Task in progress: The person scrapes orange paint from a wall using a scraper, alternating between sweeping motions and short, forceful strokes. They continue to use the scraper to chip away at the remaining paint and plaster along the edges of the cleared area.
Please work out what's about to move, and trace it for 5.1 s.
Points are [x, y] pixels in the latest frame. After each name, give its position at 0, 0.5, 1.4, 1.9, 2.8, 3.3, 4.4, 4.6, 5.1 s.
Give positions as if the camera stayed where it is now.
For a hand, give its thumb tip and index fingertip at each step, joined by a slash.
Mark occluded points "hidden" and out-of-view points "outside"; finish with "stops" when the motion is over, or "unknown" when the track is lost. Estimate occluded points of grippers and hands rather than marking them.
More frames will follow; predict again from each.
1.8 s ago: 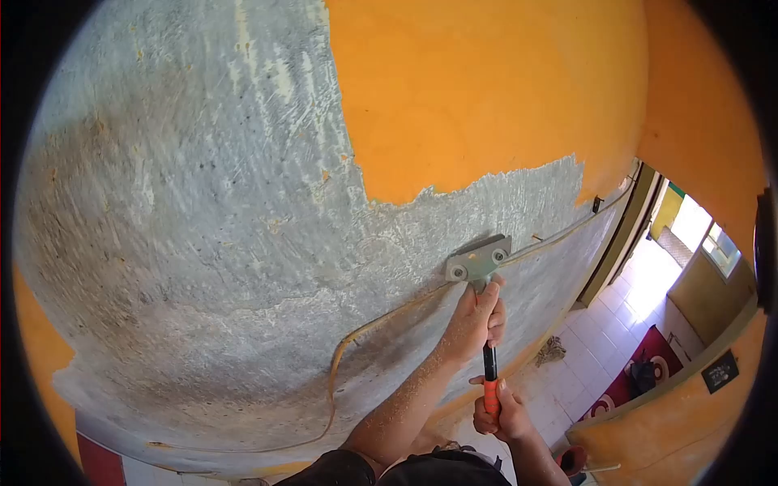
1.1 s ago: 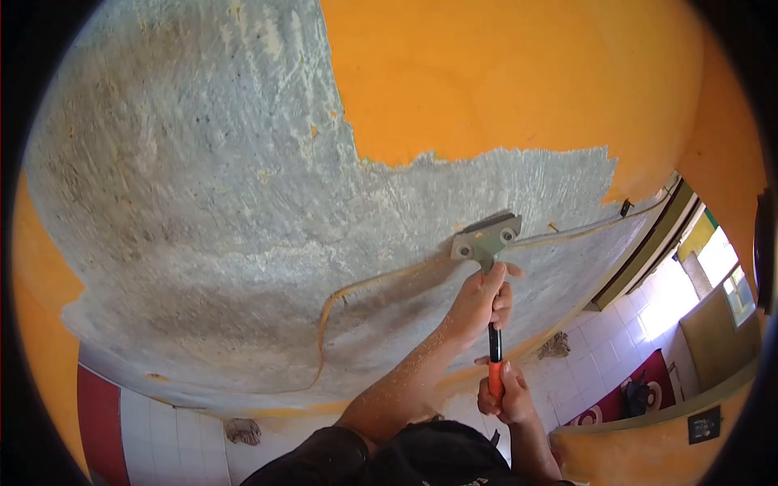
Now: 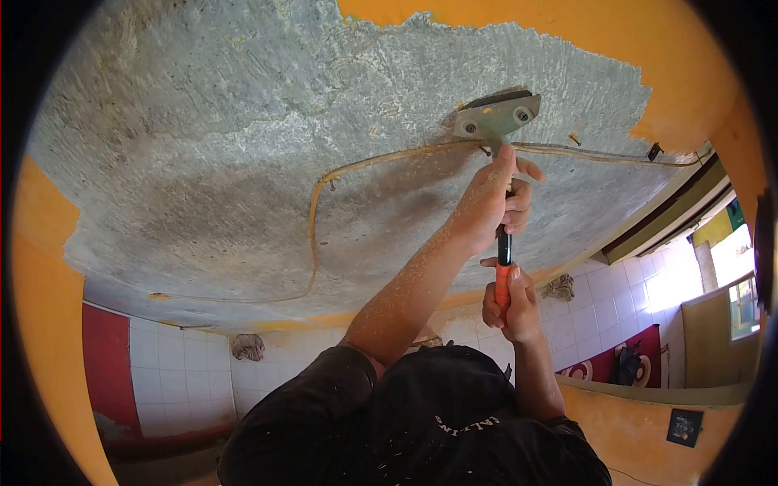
scraper with black and orange handle: [504, 209] [508, 208] [507, 209] [510, 212] [471, 220] [471, 219] [530, 224] [528, 222] [519, 223]
left hand: [500, 144]/[538, 185] [502, 148]/[542, 190] [499, 149]/[540, 187] [503, 149]/[542, 185] [448, 162]/[480, 168] [450, 159]/[482, 166] [528, 138]/[557, 163] [530, 137]/[555, 159] [525, 144]/[547, 163]
right hand: [516, 266]/[482, 267] [522, 266]/[490, 267] [521, 268]/[490, 269] [524, 268]/[493, 267] [484, 297]/[496, 269] [485, 294]/[494, 265] [537, 282]/[515, 260] [531, 279]/[507, 258] [526, 276]/[497, 261]

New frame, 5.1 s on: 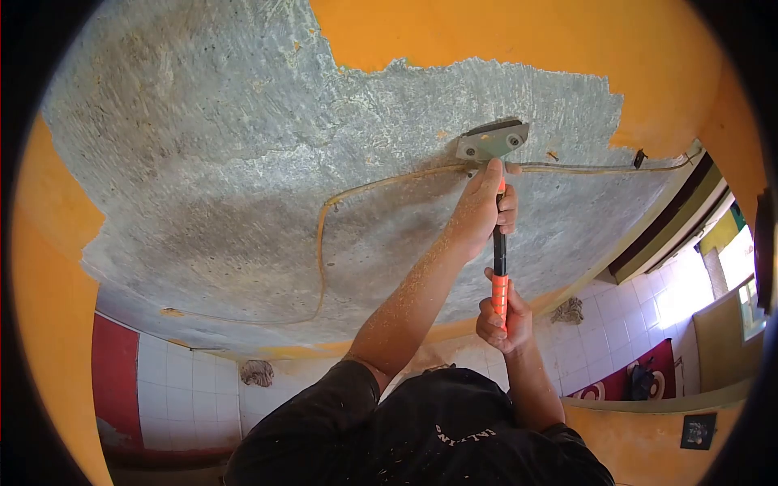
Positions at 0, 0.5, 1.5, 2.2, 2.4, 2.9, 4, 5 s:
scraper with black and orange handle: [500, 230] [506, 220] [508, 220] [500, 230] [461, 228] [345, 248] [347, 248] [358, 202]
left hand: [495, 157]/[520, 174] [499, 144]/[526, 163] [499, 149]/[528, 169] [488, 165]/[518, 183] [436, 179]/[471, 186] [290, 216]/[325, 209] [296, 205]/[338, 219] [311, 119]/[343, 123]
right hand: [513, 281]/[485, 268] [522, 270]/[493, 256] [526, 269]/[496, 259] [520, 281]/[494, 271] [489, 295]/[476, 281] [401, 302]/[403, 277] [384, 311]/[393, 289] [404, 305]/[411, 277]

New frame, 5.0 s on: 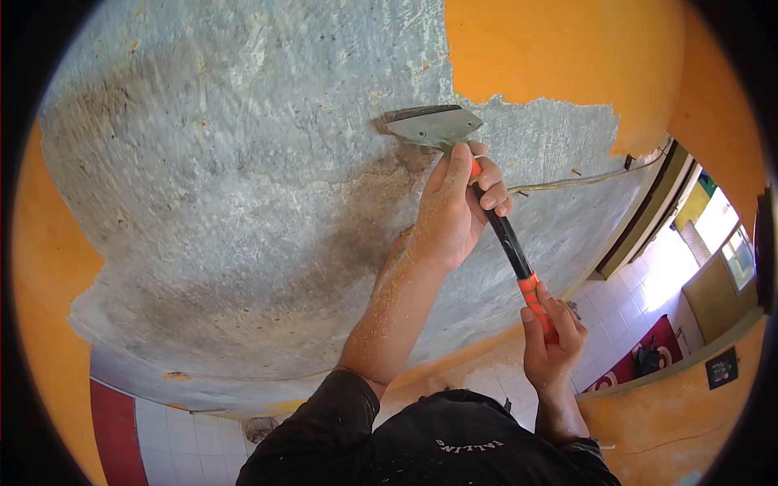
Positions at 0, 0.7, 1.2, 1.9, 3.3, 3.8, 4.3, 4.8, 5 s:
scraper with black and orange handle: [498, 224] [506, 214] [497, 211] [509, 217] [507, 194] [507, 211] [511, 191] [507, 203] [511, 184]
left hand: [457, 143]/[487, 151] [462, 139]/[493, 148] [452, 138]/[486, 146] [463, 136]/[492, 147] [457, 111]/[489, 121] [458, 130]/[490, 140] [457, 107]/[490, 113] [462, 120]/[495, 130] [462, 99]/[493, 108]
right hand: [529, 312]/[540, 283] [543, 311]/[554, 280] [529, 309]/[543, 278] [542, 311]/[557, 280] [542, 298]/[554, 266] [540, 310]/[553, 280] [550, 298]/[563, 264] [548, 309]/[559, 273] [554, 293]/[566, 257]

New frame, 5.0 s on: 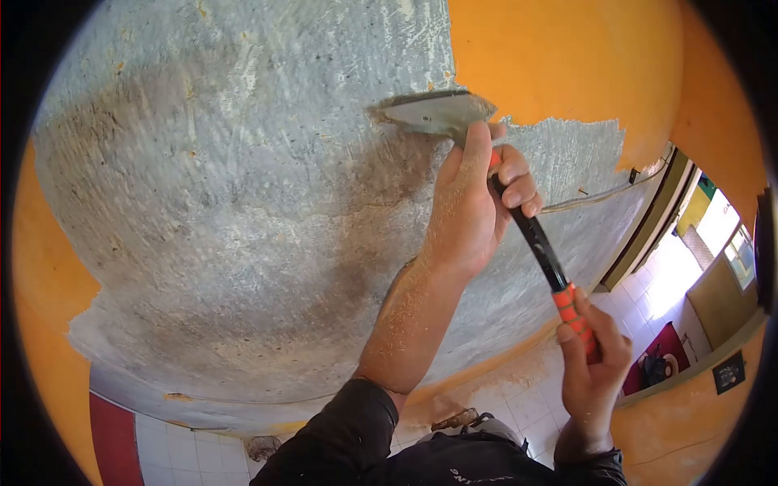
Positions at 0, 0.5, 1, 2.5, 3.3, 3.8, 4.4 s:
scraper with black and orange handle: [524, 219] [521, 227] [519, 230] [544, 215] [552, 215] [554, 193] [547, 210]
left hand: [471, 126]/[505, 135] [469, 127]/[504, 136] [471, 131]/[505, 142] [482, 112]/[515, 123] [482, 109]/[515, 123] [483, 91]/[513, 106] [473, 109]/[510, 118]
right hand: [566, 328]/[579, 292] [557, 332]/[571, 295] [552, 332]/[565, 298] [580, 306]/[589, 269] [588, 293]/[596, 257] [593, 282]/[599, 240] [587, 295]/[593, 256]

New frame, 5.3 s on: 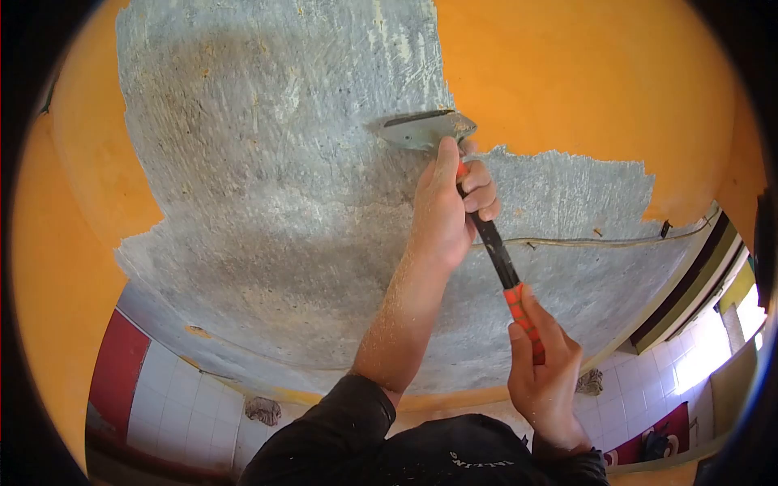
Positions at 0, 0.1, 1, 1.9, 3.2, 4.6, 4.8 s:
scraper with black and orange handle: [489, 233] [486, 230] [484, 205] [475, 221] [472, 194] [482, 194] [485, 174]
left hand: [438, 133]/[470, 146] [442, 134]/[473, 146] [441, 92]/[472, 108] [439, 118]/[468, 132] [436, 101]/[470, 115] [439, 87]/[475, 104] [439, 67]/[474, 86]
right hand: [523, 326]/[531, 287] [516, 327]/[524, 290] [516, 318]/[522, 268] [507, 336]/[517, 287] [508, 320]/[529, 277] [521, 315]/[537, 262] [526, 301]/[542, 248]

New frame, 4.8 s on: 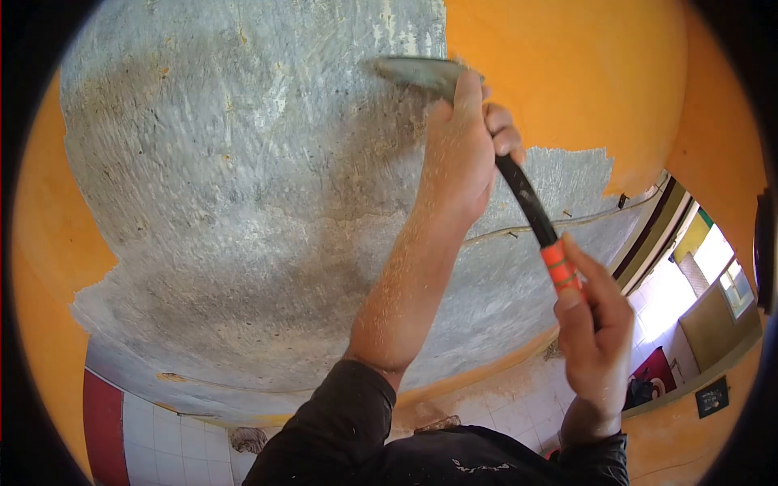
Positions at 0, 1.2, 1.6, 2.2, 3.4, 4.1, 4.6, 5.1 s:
scraper with black and orange handle: [518, 183] [529, 174] [531, 186] [531, 174] [525, 180] [534, 172] [548, 121] [554, 141]
left hand: [466, 74]/[493, 94] [465, 58]/[495, 81] [463, 65]/[496, 82] [452, 57]/[486, 76] [455, 64]/[488, 82] [453, 52]/[492, 71] [460, 2]/[494, 27] [465, 22]/[498, 44]
right hand: [566, 293]/[567, 245] [586, 278]/[582, 234] [593, 277]/[586, 233] [585, 277]/[583, 228] [574, 279]/[572, 228] [593, 266]/[586, 221] [611, 227]/[600, 183] [621, 231]/[606, 188]

